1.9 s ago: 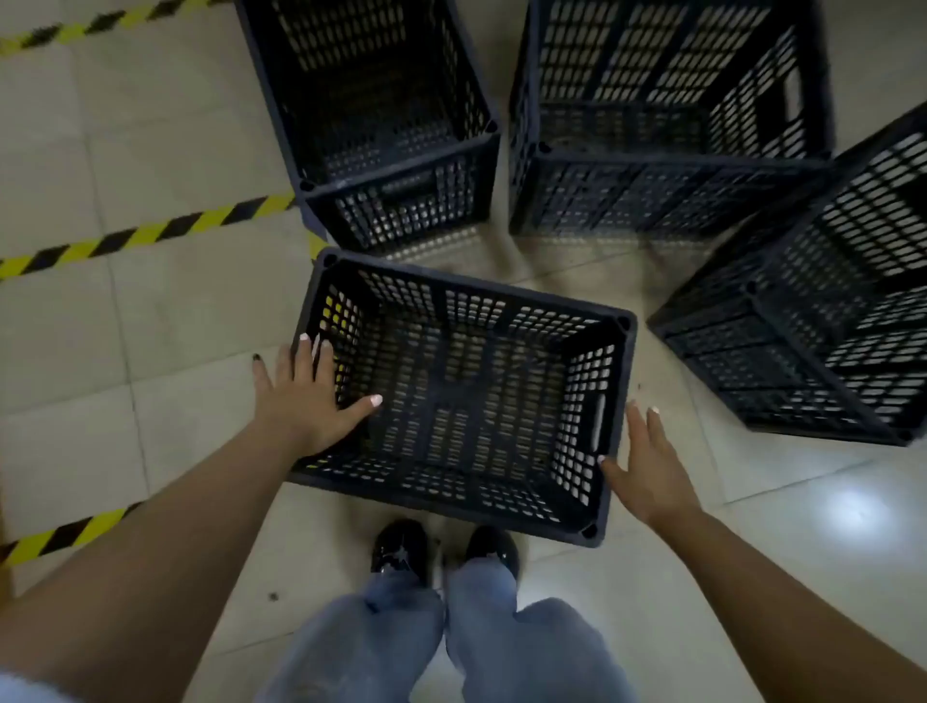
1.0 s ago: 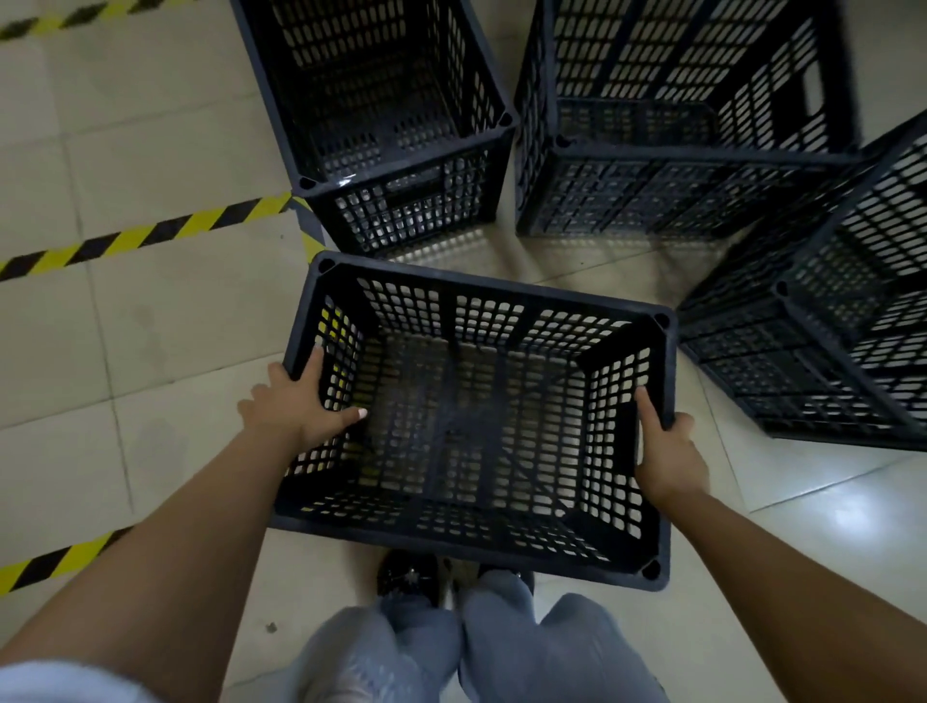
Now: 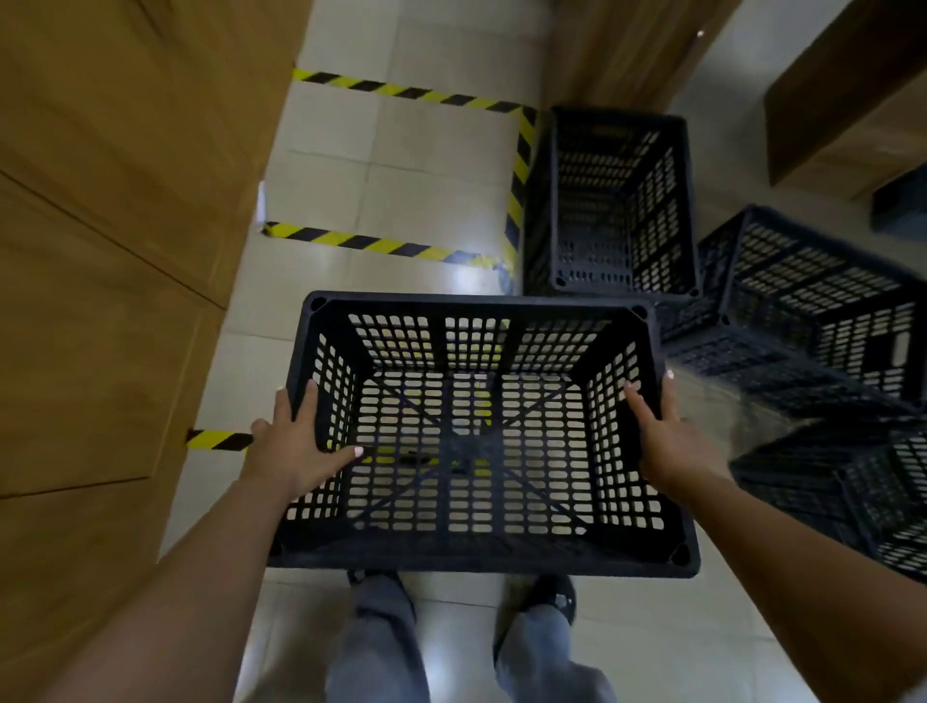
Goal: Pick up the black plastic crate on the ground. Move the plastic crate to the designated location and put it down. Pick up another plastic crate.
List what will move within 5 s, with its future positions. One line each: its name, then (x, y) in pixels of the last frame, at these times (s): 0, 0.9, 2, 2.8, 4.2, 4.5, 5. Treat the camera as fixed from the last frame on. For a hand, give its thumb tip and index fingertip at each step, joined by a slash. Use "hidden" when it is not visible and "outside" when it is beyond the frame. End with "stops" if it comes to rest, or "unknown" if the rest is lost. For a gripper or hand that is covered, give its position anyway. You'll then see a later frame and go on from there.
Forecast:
black plastic crate: (478, 435) (379, 339) (366, 326) (347, 335) stops
left hand: (360, 444)/(310, 378) (250, 297)/(226, 257) (281, 284)/(257, 254) (490, 242)/(457, 199) (745, 179)/(694, 165) (696, 235)/(652, 235) (655, 300)/(630, 286)
right hand: (642, 449)/(628, 379) (485, 335)/(480, 281) (421, 309)/(438, 271) (666, 292)/(695, 235) (839, 147)/(829, 109) (757, 234)/(738, 206) (695, 304)/(675, 286)

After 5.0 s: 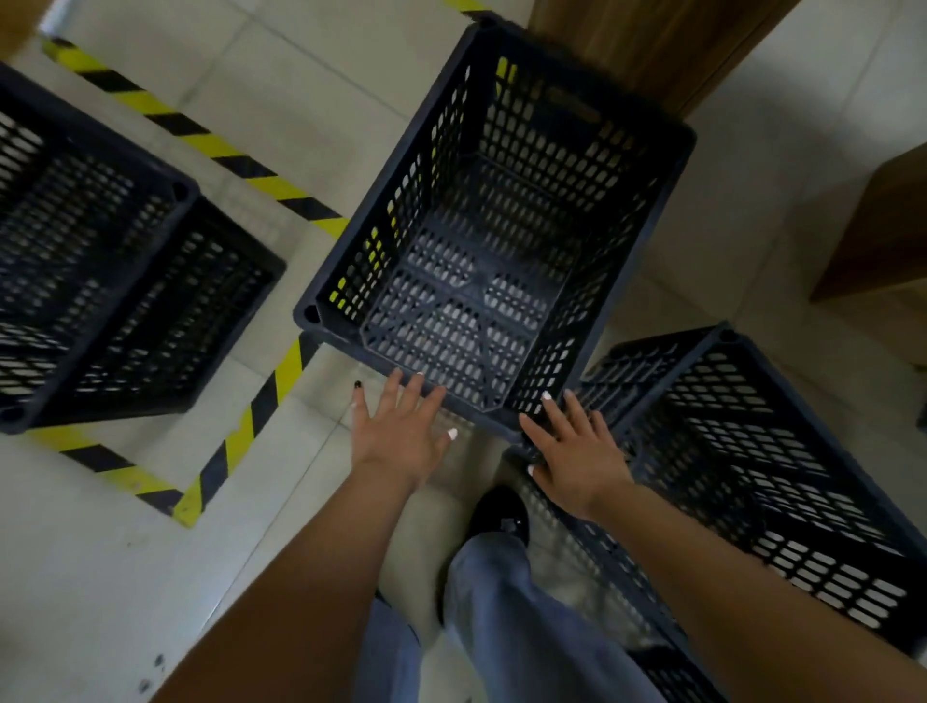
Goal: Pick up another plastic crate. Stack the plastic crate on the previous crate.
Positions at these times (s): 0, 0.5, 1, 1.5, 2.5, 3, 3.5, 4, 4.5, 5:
black plastic crate: (495, 239) (413, 332) (408, 388) (416, 395) (324, 399) outside outside outside outside outside
left hand: (453, 421)/(440, 375) (313, 493)/(291, 449) (292, 500)/(231, 460) (297, 438)/(220, 430) outside unknown
right hand: (526, 457)/(522, 406) (469, 466)/(461, 410) (509, 369)/(513, 308) (537, 325)/(546, 261) (614, 177)/outside unknown

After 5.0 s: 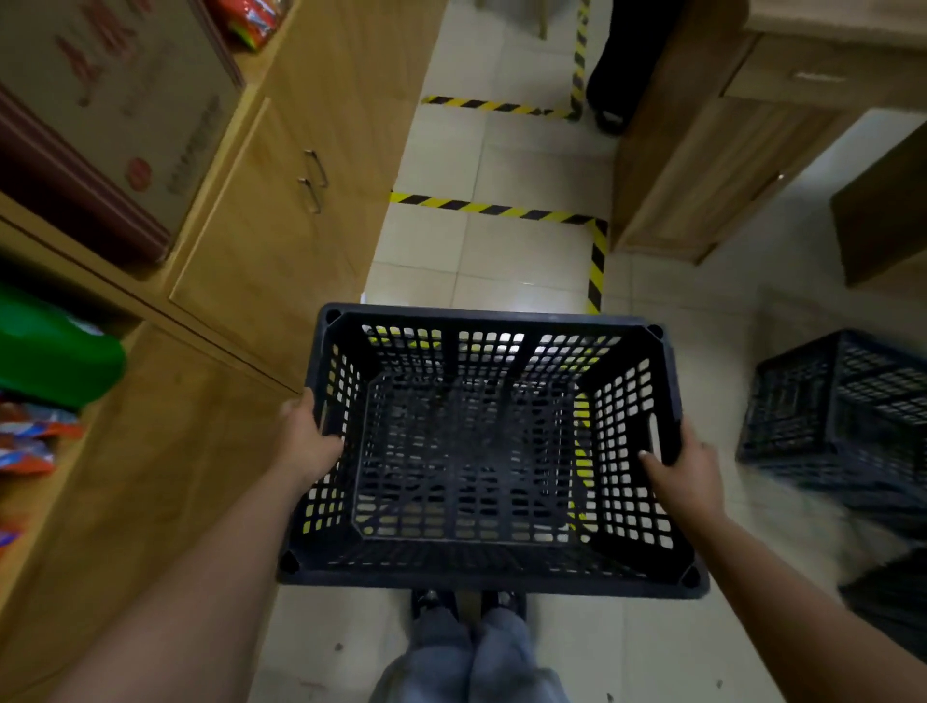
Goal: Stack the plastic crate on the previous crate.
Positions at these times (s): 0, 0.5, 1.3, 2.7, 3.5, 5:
black plastic crate: (490, 446) (474, 444) (466, 449) (461, 403) (450, 400) (458, 399)
left hand: (333, 439)/(301, 389) (340, 430)/(314, 385) (334, 445)/(311, 383) (325, 423)/(301, 367) (307, 421)/(296, 360) (336, 458)/(297, 388)
right hand: (640, 455)/(661, 422) (602, 458)/(632, 433) (613, 485)/(628, 464) (611, 481)/(626, 458) (605, 477)/(619, 453) (599, 504)/(620, 478)

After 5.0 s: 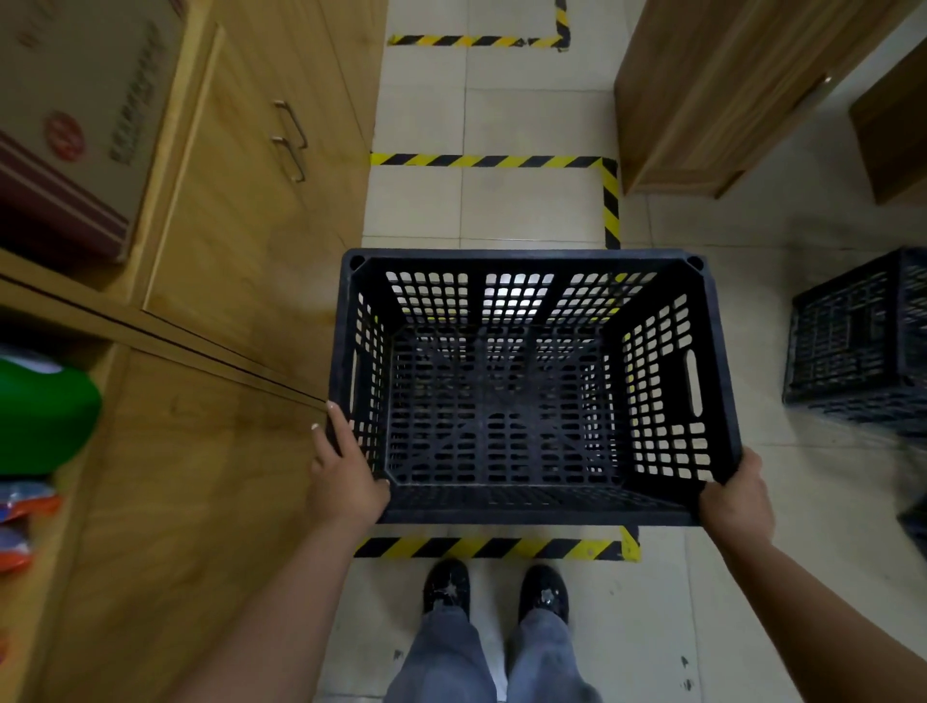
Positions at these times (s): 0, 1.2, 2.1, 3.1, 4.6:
left hand: (385, 477)/(327, 402) (423, 482)/(335, 413) (352, 454)/(319, 387) (352, 476)/(322, 406) (355, 490)/(330, 409)
right hand: (713, 491)/(730, 456) (705, 494)/(721, 475) (717, 462)/(725, 451) (723, 491)/(727, 482) (724, 485)/(726, 479)

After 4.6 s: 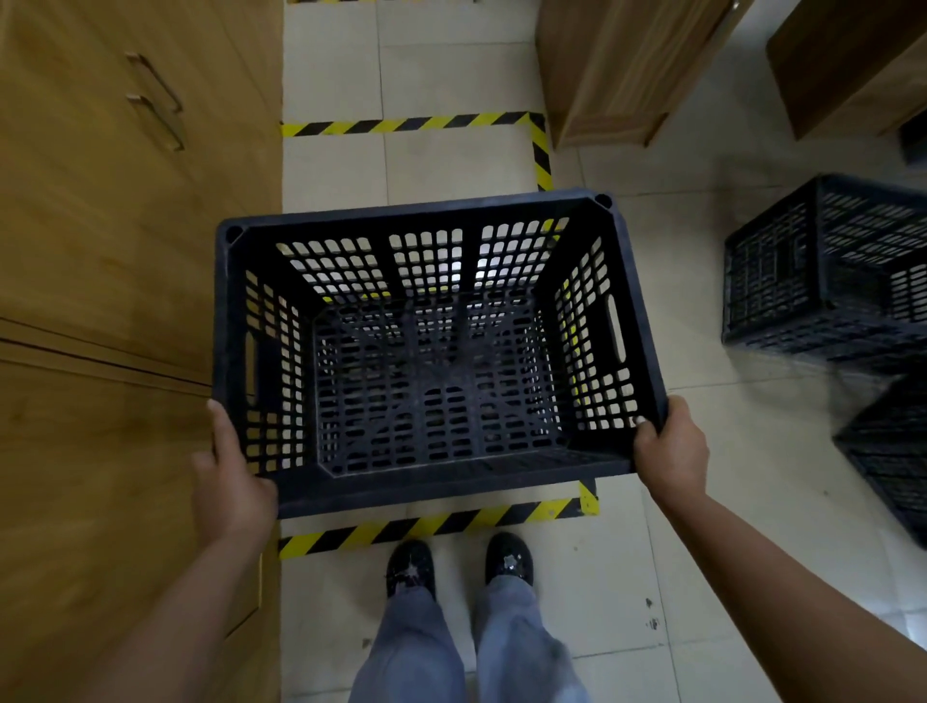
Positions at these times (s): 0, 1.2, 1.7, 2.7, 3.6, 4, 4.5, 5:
black plastic crate: (432, 351) (424, 344) (424, 341) (420, 334) stops
left hand: (259, 481)/(211, 394) (355, 489)/(292, 469) (298, 477)/(228, 442) (233, 482)/(208, 454) (238, 488)/(209, 456) (234, 474)/(201, 444) (299, 461)/(216, 428) (298, 459)/(228, 423)
right hand: (650, 422)/(652, 416) (615, 443)/(640, 388) (625, 445)/(630, 391) (626, 443)/(628, 403) (620, 438)/(632, 391) (620, 432)/(629, 387) (614, 420)/(648, 380) (616, 419)/(647, 378)

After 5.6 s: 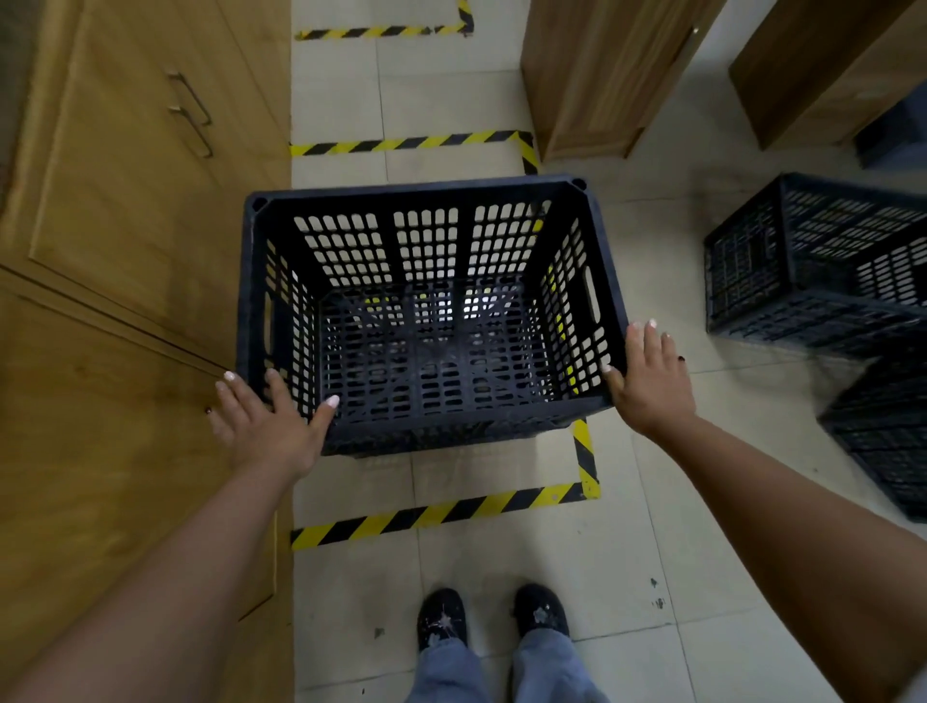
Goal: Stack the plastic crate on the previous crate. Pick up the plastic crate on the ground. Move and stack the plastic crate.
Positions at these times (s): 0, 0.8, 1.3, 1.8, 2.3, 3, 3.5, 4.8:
black plastic crate: (821, 265) (821, 265) (821, 265) (821, 265) (821, 265) (825, 281) (819, 283) outside
left hand: (332, 395)/(267, 367) (898, 294)/(840, 249) outside outside outside (796, 247)/(779, 214) (777, 251)/(777, 214) outside
right hand: (609, 360)/(638, 322) outside outside outside outside outside outside outside

